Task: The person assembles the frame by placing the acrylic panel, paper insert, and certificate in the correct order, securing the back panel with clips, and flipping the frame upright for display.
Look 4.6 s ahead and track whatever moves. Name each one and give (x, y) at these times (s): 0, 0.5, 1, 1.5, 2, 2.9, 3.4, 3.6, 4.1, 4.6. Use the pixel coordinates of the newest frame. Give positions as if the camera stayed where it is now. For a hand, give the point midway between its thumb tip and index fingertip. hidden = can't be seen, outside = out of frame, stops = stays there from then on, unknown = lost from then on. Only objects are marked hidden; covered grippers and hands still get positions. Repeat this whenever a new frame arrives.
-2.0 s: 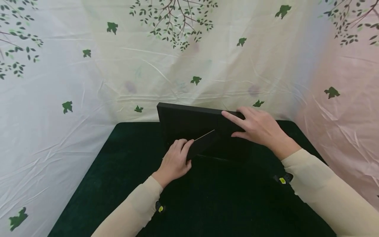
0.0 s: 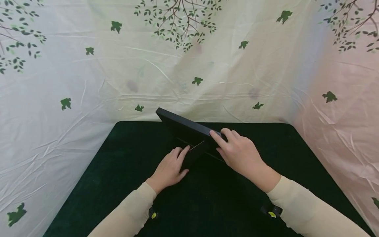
left hand: (189, 156) (186, 127) (192, 124) (194, 121) (198, 117) (205, 114) (198, 115) (193, 125) (207, 154) (202, 153)
right hand: (214, 141) (230, 144) (233, 151) (225, 159) (204, 164) (189, 160) (198, 158) (208, 145) (200, 126) (194, 120)

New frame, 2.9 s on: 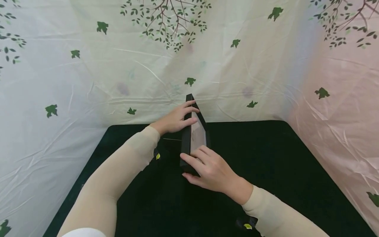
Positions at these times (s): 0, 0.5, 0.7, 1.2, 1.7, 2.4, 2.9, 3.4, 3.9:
black picture frame with kickstand: (197, 140) (198, 142) (198, 142) (198, 142) (198, 144) (189, 146) (190, 145) (195, 139) (197, 137)
left hand: (198, 115) (191, 116) (185, 127) (201, 158) (196, 157) (175, 148) (162, 134) (161, 121) (166, 116)
right hand: (183, 165) (192, 161) (202, 148) (193, 128) (187, 122) (183, 121) (187, 119) (192, 115) (195, 112)

